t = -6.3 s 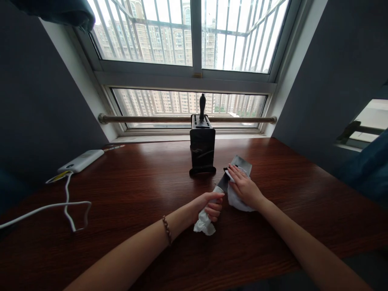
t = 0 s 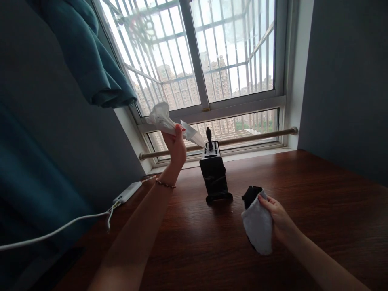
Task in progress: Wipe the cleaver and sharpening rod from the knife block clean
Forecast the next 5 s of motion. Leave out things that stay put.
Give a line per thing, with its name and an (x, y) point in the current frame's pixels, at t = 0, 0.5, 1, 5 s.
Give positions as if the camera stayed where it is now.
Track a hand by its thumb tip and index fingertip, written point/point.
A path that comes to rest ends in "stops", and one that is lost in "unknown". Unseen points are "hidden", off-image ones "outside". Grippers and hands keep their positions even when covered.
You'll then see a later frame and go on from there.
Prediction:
cleaver with white-wrapped handle: (184, 131) (187, 131) (195, 123) (205, 138)
white and black cloth: (257, 221) (257, 220) (257, 219) (253, 214)
left hand: (178, 125)/(175, 127) (182, 125)/(181, 127) (194, 106)/(191, 110) outside

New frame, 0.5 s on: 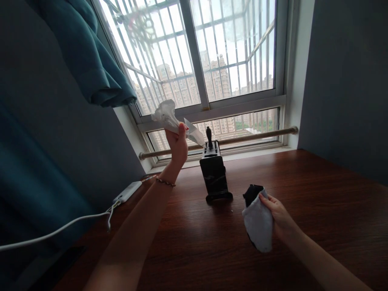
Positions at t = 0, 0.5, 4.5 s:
cleaver with white-wrapped handle: (187, 130) (195, 122) (205, 137)
left hand: (182, 124)/(181, 127) (194, 106)/(191, 109) outside

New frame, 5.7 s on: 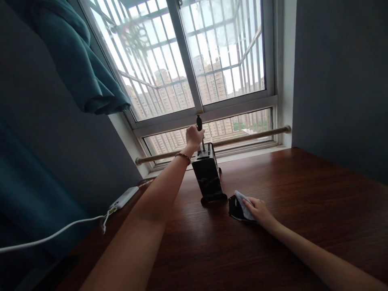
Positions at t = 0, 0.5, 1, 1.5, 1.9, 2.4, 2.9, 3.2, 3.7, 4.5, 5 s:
white and black cloth: (241, 207) (240, 206) (245, 198) (267, 198) (270, 199) (271, 182) (230, 212) (239, 214) (235, 226) (232, 226) (238, 211)
black-handled sharpening rod: (201, 138) (205, 149) (210, 165) (218, 190) (228, 217) (229, 212) (228, 209) (228, 209) (225, 212) (229, 215) (231, 218)
right hand: (243, 199)/(241, 205) (243, 198)/(245, 208) (257, 188)/(246, 186) (264, 179)/(261, 182) (267, 177)/(265, 180) (282, 175)/(271, 171) (241, 207)/(235, 211) (247, 201)/(239, 203) (233, 222)/(231, 218) (234, 227)/(234, 219) (241, 204)/(242, 201)

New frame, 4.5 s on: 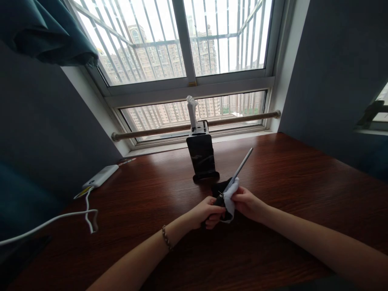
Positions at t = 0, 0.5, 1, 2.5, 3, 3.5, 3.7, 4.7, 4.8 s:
white and black cloth: (227, 197) (232, 185) (246, 166) (258, 172) (253, 175) (243, 190) (238, 198) (236, 211) (236, 212)
right hand: (230, 198)/(228, 192) (236, 178)/(235, 176) (253, 158)/(253, 160) (257, 156)/(253, 160) (252, 161)/(254, 164) unknown

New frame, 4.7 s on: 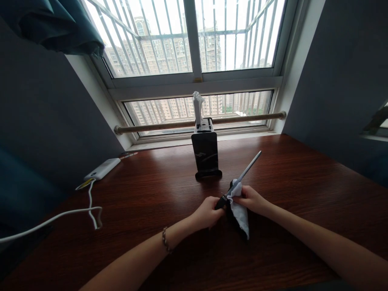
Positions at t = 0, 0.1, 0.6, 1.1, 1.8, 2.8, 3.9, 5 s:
white and black cloth: (239, 210) (239, 212) (235, 203) (235, 201) (235, 200) (240, 209) (238, 199) (237, 204)
black-handled sharpening rod: (232, 188) (234, 189) (238, 192) (222, 180) (227, 182) (239, 185) (237, 182) (235, 182)
left hand: (224, 212)/(222, 214) (226, 215)/(223, 217) (229, 220)/(223, 225) (228, 203)/(223, 208) (225, 193)/(225, 205) (231, 206)/(229, 213) (229, 203)/(226, 211) (229, 201)/(226, 208)
right hand: (231, 201)/(230, 201) (232, 205)/(232, 206) (233, 201)/(228, 200) (233, 195)/(230, 192) (232, 195)/(231, 193) (235, 200)/(232, 201) (235, 188)/(233, 186) (232, 194)/(231, 191)

